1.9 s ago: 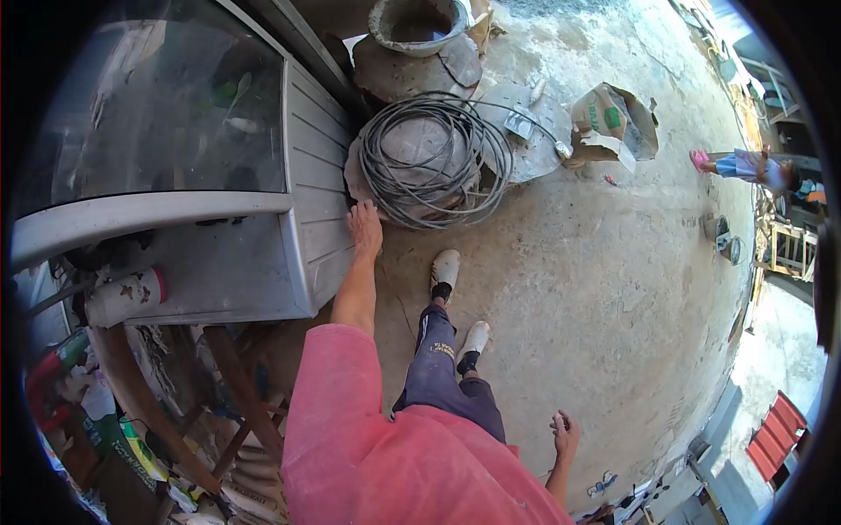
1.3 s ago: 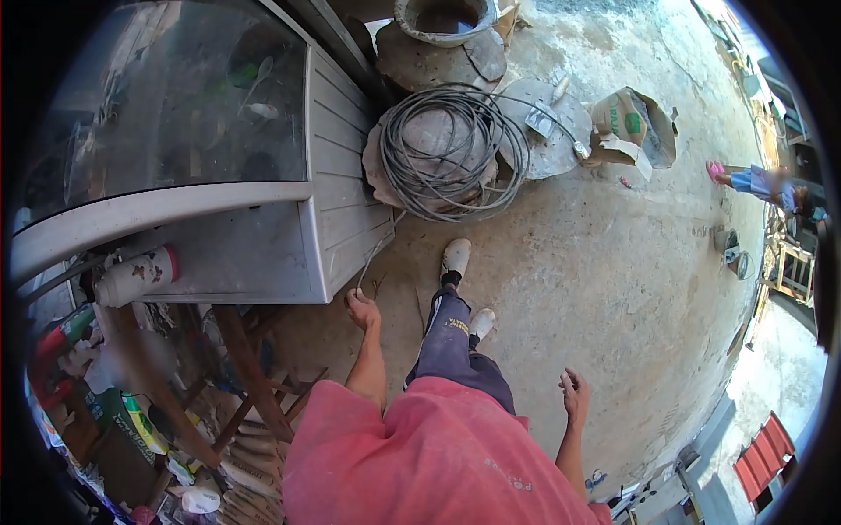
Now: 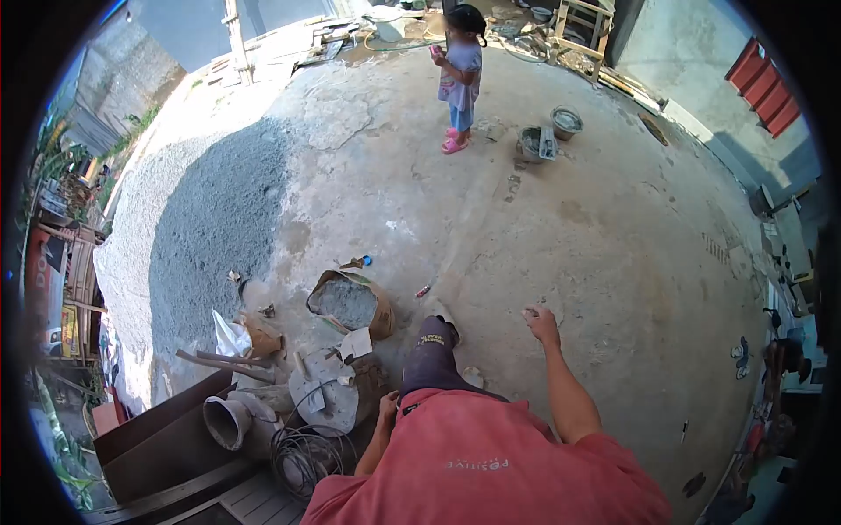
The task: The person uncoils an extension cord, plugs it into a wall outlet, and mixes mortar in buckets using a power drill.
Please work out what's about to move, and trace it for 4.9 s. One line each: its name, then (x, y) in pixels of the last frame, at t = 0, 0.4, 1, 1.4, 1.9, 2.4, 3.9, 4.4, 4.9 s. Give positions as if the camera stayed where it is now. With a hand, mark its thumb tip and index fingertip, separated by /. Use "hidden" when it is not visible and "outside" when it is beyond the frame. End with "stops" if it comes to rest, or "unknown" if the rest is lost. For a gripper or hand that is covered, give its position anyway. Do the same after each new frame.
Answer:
left hand: (400, 391)/(398, 386) (371, 281)/(372, 282) (347, 138)/(347, 144) (335, 172)/(333, 178) (329, 34)/(327, 36) (385, 28)/(383, 34) outside outside outside
right hand: (523, 309)/(527, 305) (536, 257)/(543, 264) (433, 117)/(437, 120) (375, 31)/(377, 33) (441, 49)/(445, 54) (454, 7)/(455, 8) outside outside outside

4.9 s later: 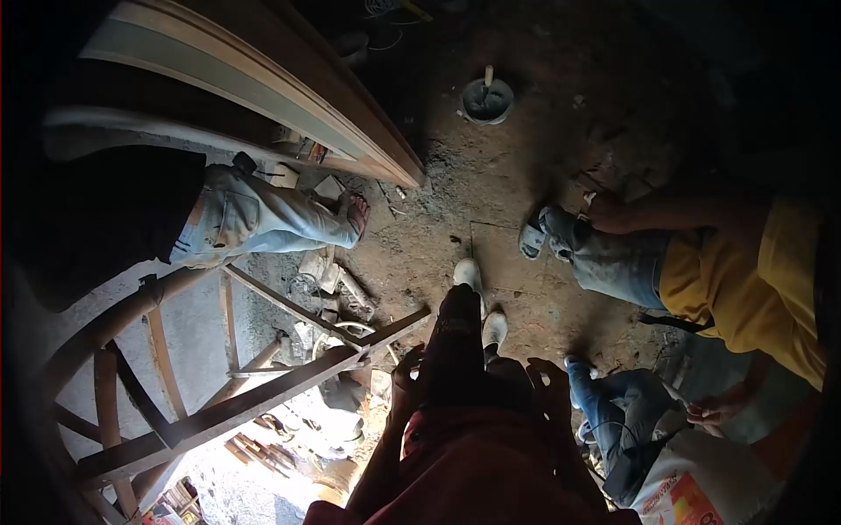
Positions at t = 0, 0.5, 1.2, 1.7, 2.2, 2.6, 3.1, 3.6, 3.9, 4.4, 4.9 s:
power drill with mixing paddle: hidden hidden (294, 34) (294, 34) (294, 34) (292, 42) (312, 33) outside outside outside (540, 57)
orange plastic bucket: hidden (349, 50) (349, 50) (349, 50) (349, 50) (351, 50) (349, 26) outside outside (506, 9) (537, 150)
left hand: (425, 358)/(421, 344) (466, 133)/(458, 127) (382, 101)/(378, 106) (292, 23)/(279, 24) (291, 33)/(282, 31) (287, 40)/(281, 40) (307, 29)/(302, 31) outside outside outside (533, 20)/(559, 38)
right hand: (535, 366)/(536, 360) (569, 179)/(572, 176) (595, 64)/(594, 63) (404, 19)/(406, 21) (347, 46)/(349, 51) (328, 55)/(332, 61) (357, 26)/(349, 32) outside outside (524, 24)/(521, 22) (541, 176)/(538, 171)

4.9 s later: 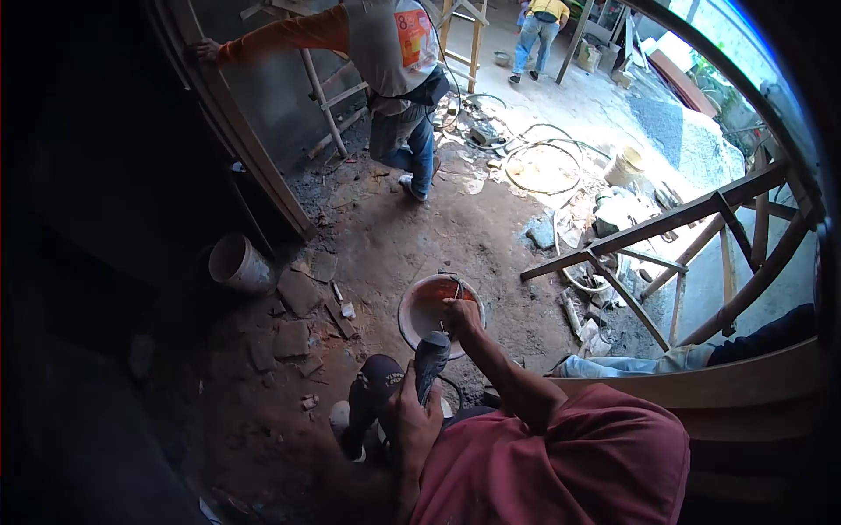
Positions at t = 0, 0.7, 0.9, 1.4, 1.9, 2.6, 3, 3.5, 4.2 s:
power drill with mixing paddle: (430, 360) (504, 180) (519, 169) (554, 142) (573, 99) (587, 73) (593, 61) (614, 57) (622, 58)
orange plastic bucket: (440, 315) (511, 212) (527, 195) (561, 167) (582, 135) (598, 102) (604, 92) (621, 85) (628, 80)
left hand: (435, 379)/(411, 362) (492, 168)/(491, 159) (508, 157)/(512, 146) (549, 125)/(548, 125) (569, 84)/(569, 89) (587, 63)/(583, 64) (593, 52)/(590, 54) (612, 49)/(610, 51) (622, 52)/(620, 53)
right hand: (444, 296)/(443, 302) (529, 206)/(536, 201) (549, 194)/(546, 199) (575, 173)/(572, 177) (594, 140)/(592, 143) (608, 100)/(607, 102) (615, 91)/(613, 92) (631, 82)/(630, 82) (634, 76)/(634, 77)

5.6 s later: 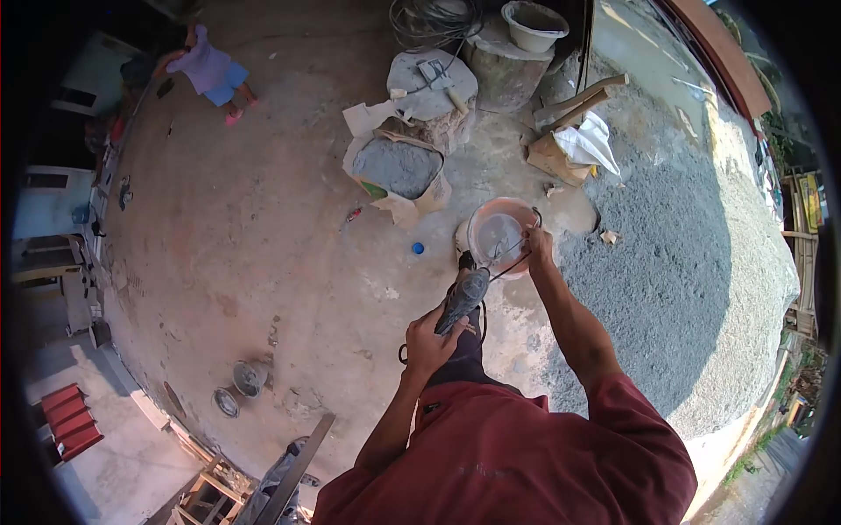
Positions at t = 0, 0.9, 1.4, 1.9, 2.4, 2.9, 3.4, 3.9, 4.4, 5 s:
power drill with mixing paddle: (464, 297) (483, 98) (476, 76) (463, 70) stops
orange plastic bucket: (503, 238) (502, 127) stops
dark bucket of mortar: (250, 378) (250, 378) (250, 378) (250, 378) (250, 378) (250, 378) (250, 378) (250, 378) (244, 378) (259, 358)
left hand: (463, 319)/(452, 300) (484, 81)/(476, 82) (476, 65)/(466, 58) (446, 150)/(437, 143) (436, 434)/(434, 439) (350, 438)/(356, 435) (314, 458)/(319, 456) (223, 425)/(226, 432) (222, 402)/(228, 407) (220, 414)/(231, 421)
right hand: (529, 217)/(526, 227) (540, 112)/(534, 117) (523, 175)/(517, 180) (468, 161)/(469, 176) (559, 246)/(564, 254) (374, 254)/(385, 251) (255, 359)/(263, 353) (260, 382)/(271, 380) (240, 370)/(242, 375) (255, 367)/(260, 370)

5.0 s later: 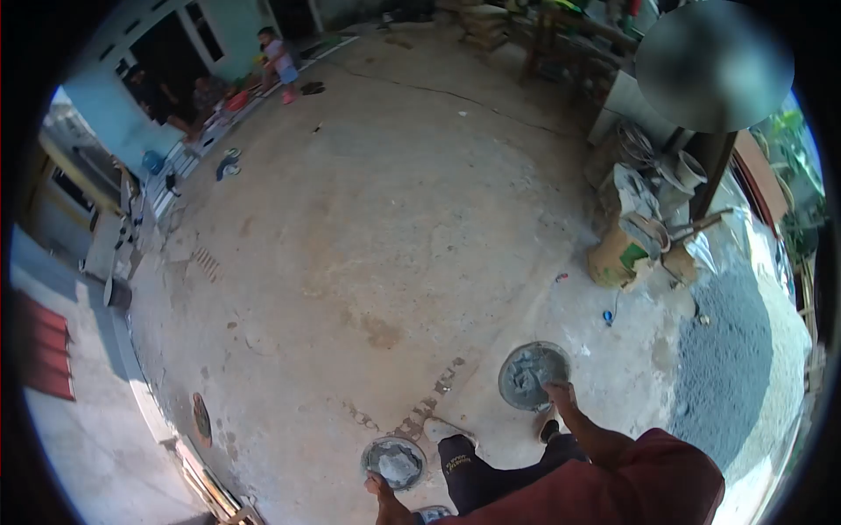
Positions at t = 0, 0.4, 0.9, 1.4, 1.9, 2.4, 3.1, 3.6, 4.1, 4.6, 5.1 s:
power drill with mixing paddle: (645, 188) (645, 188) (645, 188) (645, 188) (645, 188) (645, 188) (645, 188) (645, 188) (650, 189) (669, 200) (686, 218)
orange plastic bucket: (653, 234) (653, 234) (653, 234) (653, 234) (653, 234) (653, 234) (653, 234) (647, 242) (650, 238) (663, 232) (672, 238)
dark bucket of mortar: (534, 375) (660, 382) (713, 381) (734, 338) (721, 302) (687, 276) (670, 268) stops
dark bucket of mortar: (393, 463) (442, 452) (561, 382) (627, 326) (657, 328) (653, 338) (645, 329) stops
left hand: (366, 462)/(374, 475) (432, 446)/(433, 447) (559, 369)/(563, 382) (632, 314)/(636, 326) (662, 316)/(667, 324) (659, 336)/(666, 343) (654, 328)/(662, 336) (673, 217)/(669, 206) (658, 189)/(656, 178) (682, 199)/(680, 194) (699, 217)/(695, 206)
right hand: (543, 380)/(544, 386) (667, 375)/(664, 378) (729, 371)/(723, 376) (747, 334)/(743, 339) (725, 295)/(723, 300) (693, 275)/(693, 280) (675, 245)/(675, 244) (658, 242)/(658, 243) (662, 243)/(662, 240) (673, 237)/(673, 234) (680, 242)/(682, 240)

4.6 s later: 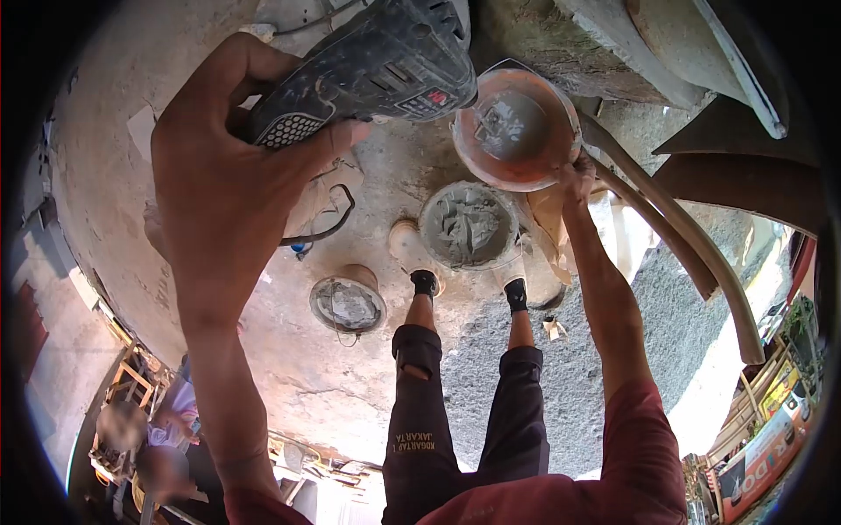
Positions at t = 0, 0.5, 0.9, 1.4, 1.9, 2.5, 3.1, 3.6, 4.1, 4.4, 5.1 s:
power drill with mixing paddle: (374, 68) (258, 298) (316, 372) (343, 390) (336, 375) (353, 357) (374, 392) (457, 394) (523, 347) (529, 363) (533, 319)
orange plastic bucket: (515, 130) (519, 170) (512, 189) (512, 205) (519, 179) (481, 120) (477, 127) stops
left hand: (347, 118)/(306, 86) (262, 385)/(177, 359) (296, 416)/(219, 414) (301, 422)/(254, 438) (296, 414)/(259, 411) (338, 402)/(295, 413) (342, 435)/(320, 432) (424, 442)/(419, 440) (462, 380)/(458, 344) (497, 360)/(497, 343) (390, 384)/(370, 385)
right hand: (560, 156)/(562, 150) (565, 187)/(570, 189) (563, 204)/(571, 215) (565, 222)/(565, 231) (568, 198)/(568, 206) (506, 148)/(517, 145) (526, 203)/(523, 205) (408, 439)/(423, 418) (505, 377)/(512, 364) (520, 404)/(539, 373) (527, 356)/(539, 329)

